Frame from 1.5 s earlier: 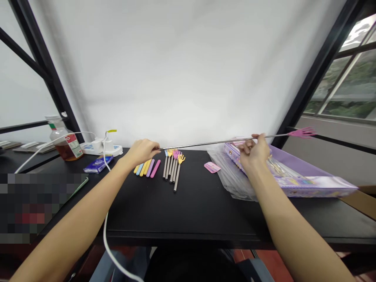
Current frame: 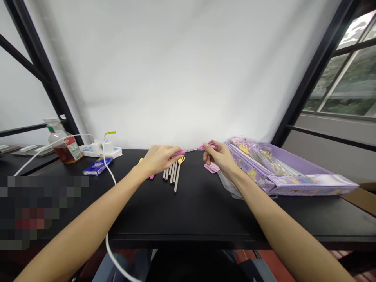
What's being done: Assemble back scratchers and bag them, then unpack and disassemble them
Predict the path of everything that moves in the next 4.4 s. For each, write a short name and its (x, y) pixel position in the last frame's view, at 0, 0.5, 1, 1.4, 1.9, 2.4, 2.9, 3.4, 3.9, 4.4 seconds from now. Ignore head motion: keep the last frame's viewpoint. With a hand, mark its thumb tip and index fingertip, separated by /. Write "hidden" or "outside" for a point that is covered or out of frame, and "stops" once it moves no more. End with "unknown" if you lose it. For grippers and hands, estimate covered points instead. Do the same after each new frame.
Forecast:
pink telescopic back scratcher: (192, 150) (191, 153) (202, 141) (189, 154) (212, 144) (236, 139) (222, 137) (200, 146) (187, 152) (197, 140)
right hand: (202, 145)/(203, 152) (197, 149)/(199, 152) (253, 133)/(254, 141) (193, 153)/(194, 157) (285, 138)/(279, 142) (232, 129)/(224, 140) (211, 136)/(207, 141) (211, 137)/(209, 141) (197, 147)/(196, 152) (240, 131)/(242, 139)

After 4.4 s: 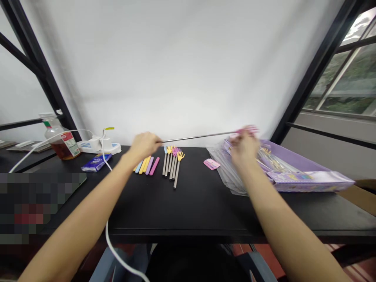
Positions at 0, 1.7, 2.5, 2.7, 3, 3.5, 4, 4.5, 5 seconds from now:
pink telescopic back scratcher: (197, 137) (188, 163) (185, 152) (200, 136) (197, 147) (196, 168) (200, 158) (197, 150) (189, 151)
clear plastic sleeve bag: hidden (222, 158) (185, 156) (185, 170) (174, 160) (170, 163) (169, 150) (181, 150) (174, 142)
left hand: (162, 147)/(161, 147) (200, 155)/(197, 165) (188, 141)/(193, 145) (186, 151)/(179, 138) (179, 148)/(175, 137) (176, 145)/(171, 135) (172, 142)/(163, 132) (188, 151)/(189, 147) (197, 152)/(203, 150)
right hand: (241, 128)/(242, 137) (223, 153)/(220, 149) (183, 162)/(184, 163) (202, 142)/(199, 146) (208, 150)/(205, 151) (205, 169)/(205, 170) (205, 159)/(207, 160) (206, 151)/(214, 153) (206, 141)/(204, 150)

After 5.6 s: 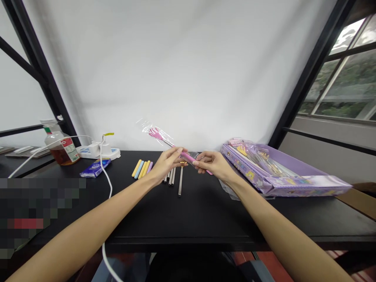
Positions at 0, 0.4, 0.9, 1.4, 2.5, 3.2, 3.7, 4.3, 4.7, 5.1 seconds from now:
pink telescopic back scratcher: (177, 150) (177, 148) (177, 150) (177, 151) (185, 210) (185, 214) (185, 215) (185, 216) (186, 218) (185, 219)
clear plastic sleeve bag: (173, 146) (181, 153) (178, 153) (175, 148) (191, 214) (190, 216) (190, 217) stops
pink label card: (210, 169) (210, 169) (210, 169) (210, 169) (210, 169) (210, 169) (210, 168) (210, 166) (202, 150) (193, 153)
left hand: (184, 149)/(189, 151) (189, 155)/(190, 155) (191, 161)/(184, 153) (193, 169)/(188, 153) (192, 172)/(187, 156) (193, 174)/(191, 154) (193, 175)/(191, 154) (193, 176)/(190, 151) stops
right hand: (193, 163)/(196, 163) (192, 164)/(197, 161) (195, 166)/(198, 166) (192, 165)/(194, 167) (191, 167)/(183, 164) (214, 161)/(213, 161) (213, 170)/(213, 164) (211, 167)/(214, 164) (208, 149)/(205, 146) (200, 154)/(201, 153)

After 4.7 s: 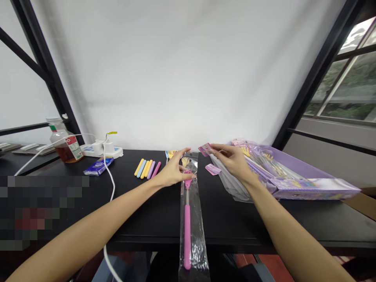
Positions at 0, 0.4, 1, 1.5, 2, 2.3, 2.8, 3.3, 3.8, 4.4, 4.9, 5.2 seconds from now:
pink telescopic back scratcher: (187, 218) (187, 219) (186, 221) (186, 222) (187, 220) (187, 220) (189, 216) (190, 174) (199, 164) (265, 158) (262, 161) (259, 163)
clear plastic sleeve bag: (192, 219) (192, 219) (190, 221) (190, 222) (191, 220) (191, 220) (193, 219) (194, 174) (200, 163) (264, 157) (262, 160) (260, 162)
pink label card: (205, 150) (196, 153) (196, 155) (195, 158) (191, 164) (192, 163) (190, 162) (167, 141) (177, 135) (242, 135) (245, 141) (239, 143)
left hand: (197, 176)/(192, 149) (199, 177)/(194, 148) (199, 179)/(194, 148) (199, 180)/(195, 149) (198, 178)/(194, 147) (199, 178)/(195, 146) (197, 175)/(186, 140) (179, 147)/(164, 132) (188, 154)/(168, 131) (253, 173)/(251, 163) (227, 161)/(228, 156) (182, 156)/(180, 160)
right hand: (211, 149)/(208, 146) (202, 154)/(203, 153) (201, 153)/(201, 152) (201, 155)/(198, 154) (197, 160)/(194, 159) (198, 157)/(202, 157) (201, 163)/(197, 162) (192, 181)/(199, 187) (197, 165)/(198, 167) (262, 156)/(265, 149) (242, 148)/(241, 147) (197, 154)/(197, 155)

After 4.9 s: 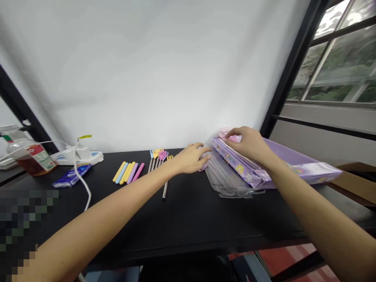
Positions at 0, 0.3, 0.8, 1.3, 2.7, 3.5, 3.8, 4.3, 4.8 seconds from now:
metal telescopic rod with yellow claw: hidden (168, 176) (175, 177) (178, 167) (190, 138) (197, 146) (197, 146) (198, 146) (197, 150)
yellow handle grip: (119, 172) (122, 173) (126, 175) (130, 177) (154, 161) (149, 156) (143, 158) stops
left hand: (211, 156)/(213, 150) (164, 156)/(163, 160) (137, 164)/(136, 162) (130, 171)/(138, 164) (161, 163)/(167, 161) (157, 158)/(163, 155) (142, 139)/(155, 141) (137, 135)/(155, 142) (135, 134)/(151, 143)
right hand: (226, 141)/(225, 140) (179, 152)/(180, 153) (174, 179)/(171, 176) (177, 169)/(173, 168) (179, 145)/(183, 140) (181, 149)/(186, 148) (180, 150)/(186, 150) (179, 150)/(186, 149) (178, 153)/(182, 153)

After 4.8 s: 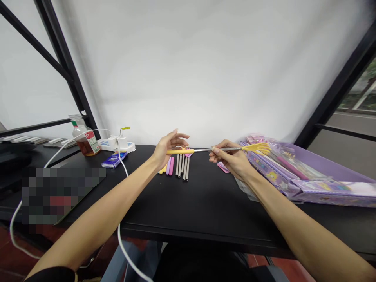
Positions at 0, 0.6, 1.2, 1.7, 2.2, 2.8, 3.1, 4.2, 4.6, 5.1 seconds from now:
metal telescopic rod with yellow claw: (233, 149) (232, 141) (221, 143) (221, 145) (216, 149) (217, 154) (229, 142) (234, 142) (222, 143) (225, 139)
yellow handle grip: (180, 151) (200, 150) (191, 151) (190, 152) (188, 150) (189, 152) (197, 146) (227, 168) (197, 158) (176, 151)
left hand: (176, 128)/(187, 138) (200, 152)/(199, 151) (192, 153)/(193, 155) (193, 153)/(193, 158) (191, 150)/(190, 156) (194, 153)/(194, 157) (196, 152)/(198, 144) (199, 167)/(203, 167) (207, 158)/(210, 154) (186, 150)/(183, 152)
right hand: (214, 150)/(216, 151) (218, 140)/(220, 140) (227, 140)/(227, 144) (225, 143)/(224, 147) (219, 151)/(218, 154) (218, 153)/(218, 159) (228, 140)/(229, 141) (233, 132)/(230, 138) (223, 139)/(222, 142) (246, 126)/(247, 133)

